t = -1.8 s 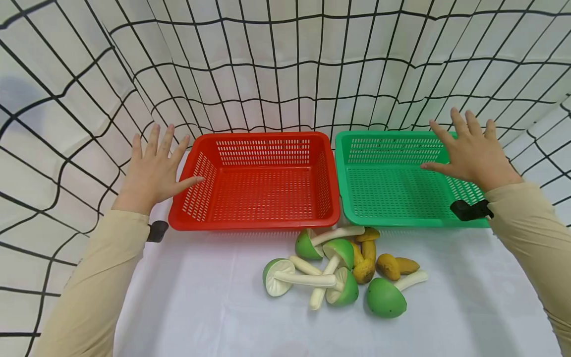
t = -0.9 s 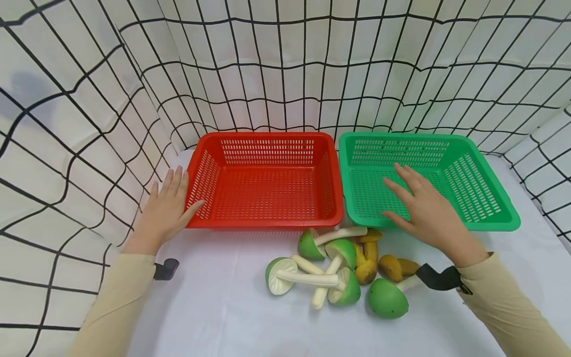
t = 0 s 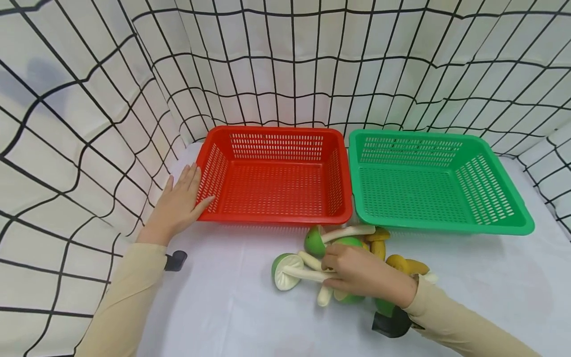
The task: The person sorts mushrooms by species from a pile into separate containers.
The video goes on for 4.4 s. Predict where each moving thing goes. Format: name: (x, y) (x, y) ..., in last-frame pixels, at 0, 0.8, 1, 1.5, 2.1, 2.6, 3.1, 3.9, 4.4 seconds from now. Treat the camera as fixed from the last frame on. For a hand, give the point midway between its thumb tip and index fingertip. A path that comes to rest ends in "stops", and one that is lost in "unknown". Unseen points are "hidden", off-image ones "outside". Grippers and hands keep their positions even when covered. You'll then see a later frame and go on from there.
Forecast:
green-capped mushroom with white stem: (300, 274) (296, 276) (294, 276) (288, 259) (291, 242) (291, 229) (293, 212) (289, 202) (280, 202)
right hand: (315, 277) (311, 278) (309, 275) (309, 263) (312, 248) (311, 237) (313, 223) (305, 212) (297, 210)

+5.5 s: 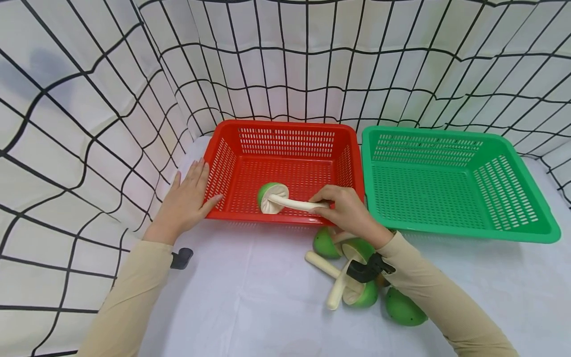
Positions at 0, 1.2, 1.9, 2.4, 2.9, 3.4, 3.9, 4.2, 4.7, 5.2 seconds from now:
green-capped mushroom with white stem: (286, 201) (301, 204) stops
green-capped mushroom with white stem: (405, 308) (405, 308) (405, 308) (405, 308) (405, 308) (405, 308) (416, 300) (414, 299) (413, 297) (413, 294)
right hand: (299, 208) (323, 207) (349, 232) (378, 256) (402, 279) (408, 292) (400, 292) stops

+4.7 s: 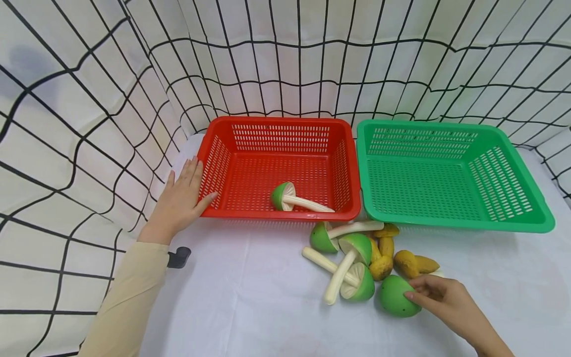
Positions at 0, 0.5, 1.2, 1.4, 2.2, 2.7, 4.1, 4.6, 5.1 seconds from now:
green-capped mushroom with white stem: (406, 293) (405, 290) (395, 284) (395, 281) (394, 270) (383, 252) (347, 205) (343, 196) (337, 191)
right hand: (393, 288) (395, 289) (388, 292) (390, 292) (392, 283) (381, 266) (346, 219) (339, 210) (332, 202)

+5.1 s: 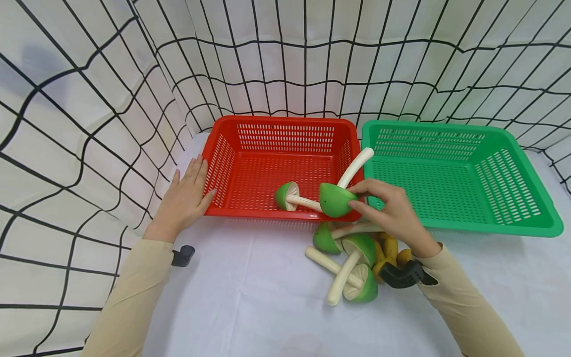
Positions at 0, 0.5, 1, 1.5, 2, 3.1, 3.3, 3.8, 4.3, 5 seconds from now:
green-capped mushroom with white stem: (342, 191) (333, 188) (330, 186) stops
right hand: (337, 202) (325, 198) (320, 195) (316, 195) (316, 195) (331, 199) (336, 205) (354, 222) (367, 252) (368, 283)

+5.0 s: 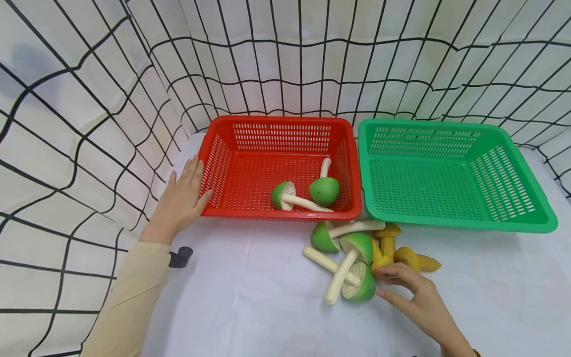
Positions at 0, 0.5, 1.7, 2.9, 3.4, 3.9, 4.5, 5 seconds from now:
green-capped mushroom with white stem: (350, 278) (350, 278) (349, 277) (349, 280) (349, 283) (344, 282) (336, 278) (318, 286)
right hand: (365, 282) (364, 288) (348, 284) (347, 285) (348, 285) (344, 284) (338, 278) (318, 283)

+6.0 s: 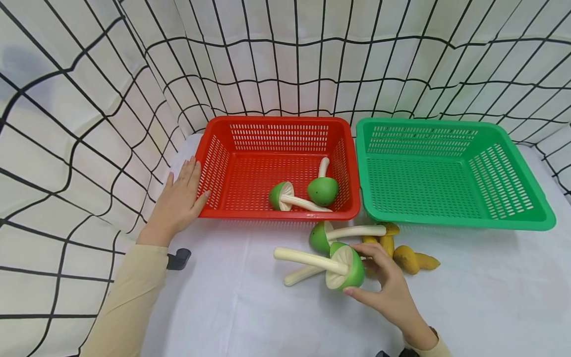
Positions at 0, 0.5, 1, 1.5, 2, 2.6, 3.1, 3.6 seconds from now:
green-capped mushroom with white stem: (333, 265) (338, 257) (338, 250) (332, 241) (332, 236) (333, 223) (332, 214) (327, 207)
right hand: (336, 267) (342, 259) (340, 253) (335, 244) (334, 238) (336, 229) (333, 219) (327, 210)

